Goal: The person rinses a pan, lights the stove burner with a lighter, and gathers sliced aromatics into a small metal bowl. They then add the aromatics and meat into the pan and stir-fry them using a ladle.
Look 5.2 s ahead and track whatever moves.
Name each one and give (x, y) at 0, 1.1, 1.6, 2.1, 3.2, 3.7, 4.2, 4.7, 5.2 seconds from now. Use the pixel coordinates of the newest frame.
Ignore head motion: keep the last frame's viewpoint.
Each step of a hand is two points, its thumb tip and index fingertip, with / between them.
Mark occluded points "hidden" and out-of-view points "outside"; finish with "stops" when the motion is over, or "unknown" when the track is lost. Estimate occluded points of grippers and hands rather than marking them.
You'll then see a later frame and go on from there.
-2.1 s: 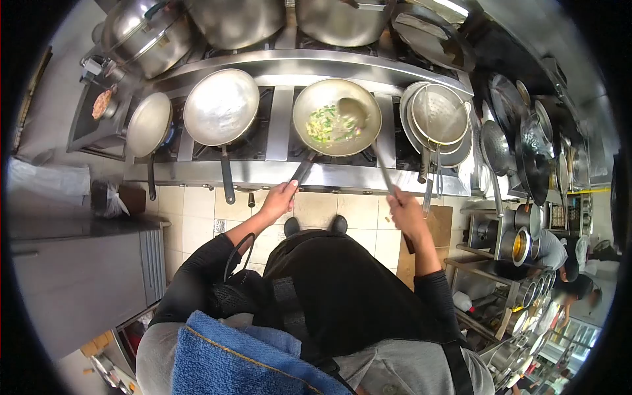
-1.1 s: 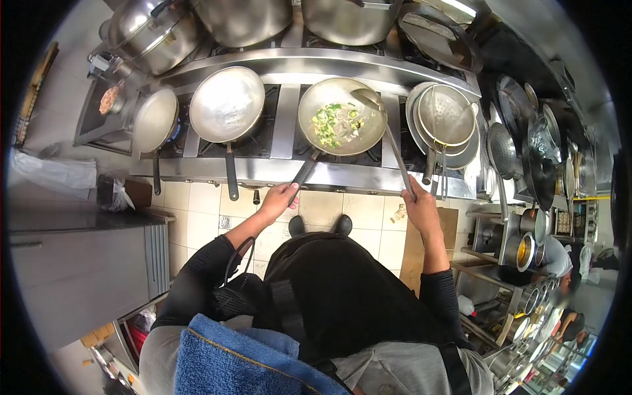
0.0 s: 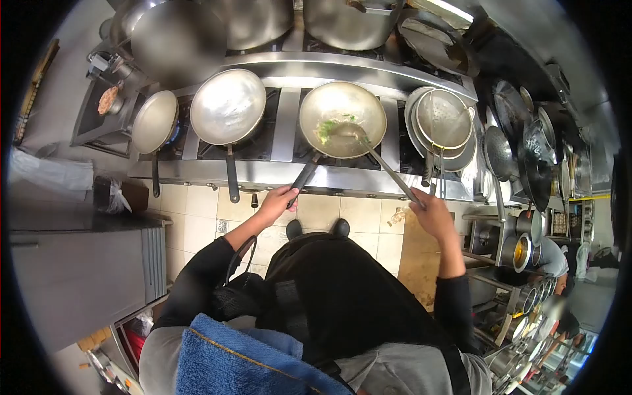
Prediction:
long metal ladle with wooden grip: (381, 163) (374, 164) (389, 165) (406, 167) stops
small stainless steel bowl: hidden hidden hidden (526, 340) (526, 340) (526, 340) (525, 344) (550, 324) (512, 279)
sliced shallots: hidden hidden hidden hidden hidden hidden (517, 346) (547, 326) (517, 287)
left hand: (296, 189)/(300, 194) (295, 191)/(292, 201) (296, 194)/(296, 200) (297, 193)/(293, 202) (445, 262)/(441, 263) (476, 262)/(474, 263) (518, 270)/(516, 269) (534, 297)/(532, 293) (511, 317)/(508, 307)
right hand: (415, 206)/(415, 188) (413, 210)/(412, 192) (379, 194)/(377, 190) (382, 264)/(379, 269) (422, 324)/(419, 325) (517, 361)/(513, 362) (518, 351)/(516, 353) (549, 332)/(550, 330) (528, 285)/(529, 281)

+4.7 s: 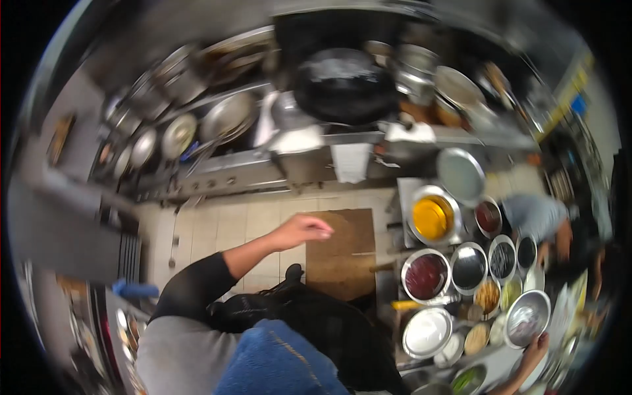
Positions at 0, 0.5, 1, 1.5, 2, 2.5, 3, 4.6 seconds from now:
small stainless steel bowl: (527, 319) (240, 200) (153, 162) (143, 126) (146, 127) (162, 131) (253, 224) hidden
sliced shallots: (526, 325) (231, 203) (145, 161) (145, 129) hidden hidden hidden hidden
left hand: (325, 235)/(329, 232) (183, 218)/(193, 214) (142, 171)/(141, 172) (137, 133)/(135, 135) (137, 132)/(136, 131) (147, 134)/(147, 135) (235, 200)/(234, 198) (236, 269)/(235, 270)
right hand: (534, 336)/(538, 331) (244, 196)/(247, 192) (153, 141)/(151, 137) (148, 135)/(148, 134) (161, 130)/(162, 130) (159, 130)/(166, 125) (252, 248)/(254, 256) (555, 263)/(559, 250)

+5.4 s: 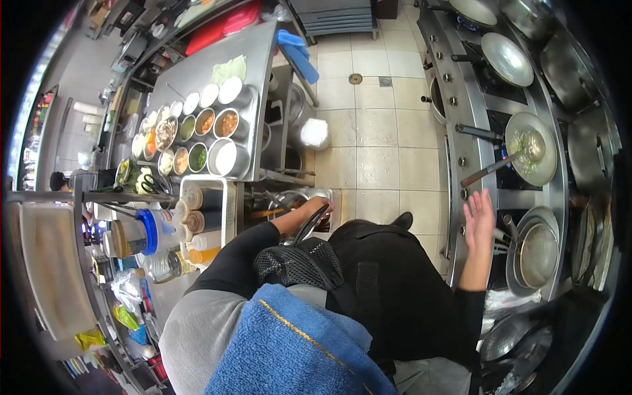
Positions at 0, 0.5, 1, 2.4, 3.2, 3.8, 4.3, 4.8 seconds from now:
metal frying pan with black handle: (530, 148) (530, 148) (531, 146) (529, 143) (529, 144) (529, 144) (527, 145) (514, 147)
long metal ladle with wooden grip: (501, 164) (506, 140) (518, 153) (514, 148) (524, 175) (519, 170) (514, 156) (527, 183)
left hand: (334, 206)/(333, 210) (437, 109)/(432, 106) (484, 122)/(475, 130) (466, 101)/(466, 104) (465, 102)/(466, 106) (465, 106)/(465, 108) (469, 106)/(467, 109) (476, 109)/(470, 113)
right hand: (484, 193)/(483, 191) (487, 139)/(482, 143) (499, 166)/(509, 173) (494, 172)/(489, 173) (501, 184)/(503, 188) (500, 177)/(504, 182) (494, 189)/(507, 184) (522, 204)/(527, 204)

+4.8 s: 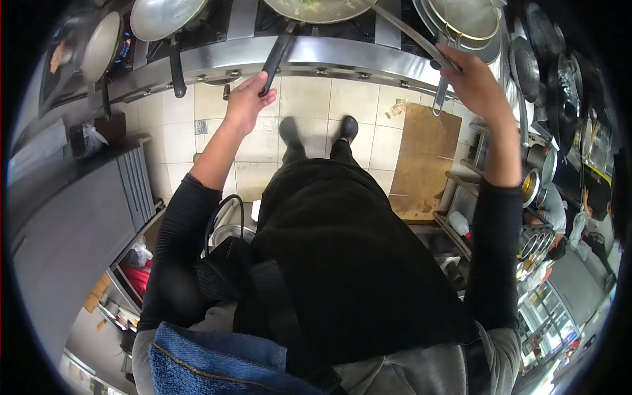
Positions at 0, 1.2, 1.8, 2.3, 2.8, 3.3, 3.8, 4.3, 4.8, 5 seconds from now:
metal frying pan with black handle: (318, 6) outside outside outside outside outside outside stops
long metal ladle with wooden grip: (410, 33) (378, 15) (357, 47) (391, 24) (370, 32) (368, 25) (358, 45) (360, 38) (378, 13) (352, 28)
left hand: (264, 74)/(268, 80) (255, 91)/(255, 84) (263, 65)/(272, 73) (265, 83)/(265, 85) (255, 89)/(251, 84) stops
right hand: (447, 71)/(443, 51) (387, 61)/(394, 42) (389, 94)/(389, 78) (401, 76)/(406, 62) (400, 83)/(402, 66) (392, 78)/(396, 58) (387, 98)/(389, 76) (381, 85)/(385, 68) (386, 57)/(392, 39) (395, 79)/(392, 53)

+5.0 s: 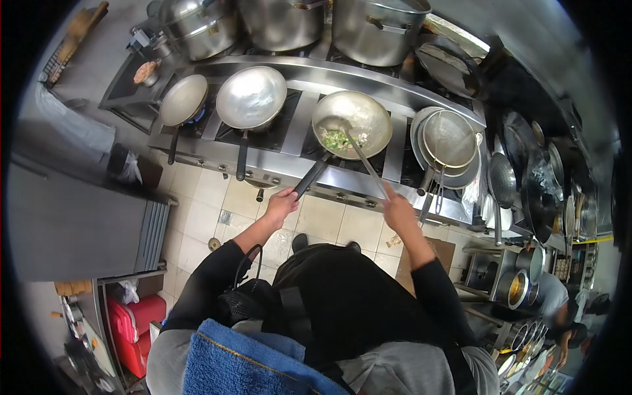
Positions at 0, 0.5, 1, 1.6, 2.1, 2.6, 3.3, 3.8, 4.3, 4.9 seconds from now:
long metal ladle with wooden grip: (367, 165) (395, 158) (370, 177) (384, 160) (379, 151) (406, 158) (371, 165) (366, 170) (360, 172) (379, 166)
left hand: (296, 193)/(296, 190) (297, 187)/(299, 188) (293, 192)/(293, 191) (292, 192)/(293, 190) (294, 193)/(294, 189) (305, 175)/(305, 182) (303, 182)/(304, 191) (295, 187)/(297, 191) (290, 194)/(290, 192) (290, 193)/(289, 191)
right hand: (390, 203)/(391, 184) (421, 189)/(421, 176) (385, 206)/(385, 198) (392, 191)/(399, 179) (384, 176)/(391, 166) (446, 189)/(441, 171) (388, 198)/(390, 187) (382, 204)/(385, 192) (370, 205)/(376, 194) (379, 199)/(386, 188)

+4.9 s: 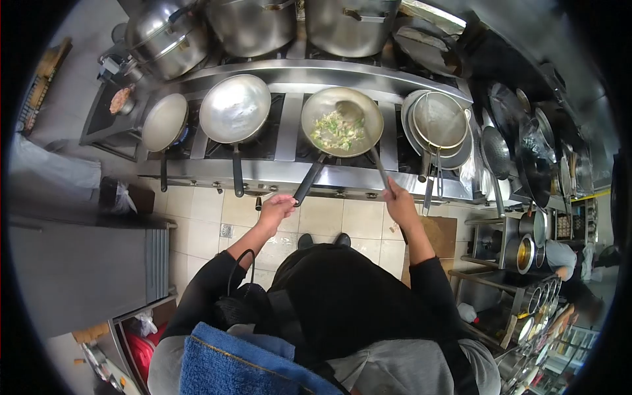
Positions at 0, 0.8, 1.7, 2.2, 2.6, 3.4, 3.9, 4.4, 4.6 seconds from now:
long metal ladle with wooden grip: (378, 161) (389, 156) (368, 159) (356, 166) (355, 166) (359, 160) (365, 161) (359, 161) (368, 148)
left hand: (293, 201)/(292, 199) (301, 185)/(303, 191) (306, 192)/(306, 197) (307, 192)/(307, 198) (307, 191)/(306, 197) (307, 189)/(311, 189) (309, 186)/(308, 187) (305, 190)/(305, 196) (306, 195)/(304, 199)
right hand: (383, 194)/(388, 181) (426, 200)/(422, 179) (376, 199)/(382, 187) (373, 207)/(377, 196) (370, 204)/(374, 193) (370, 205)/(372, 194) (375, 202)/(378, 186) (379, 200)/(382, 183) (381, 195)/(385, 176)

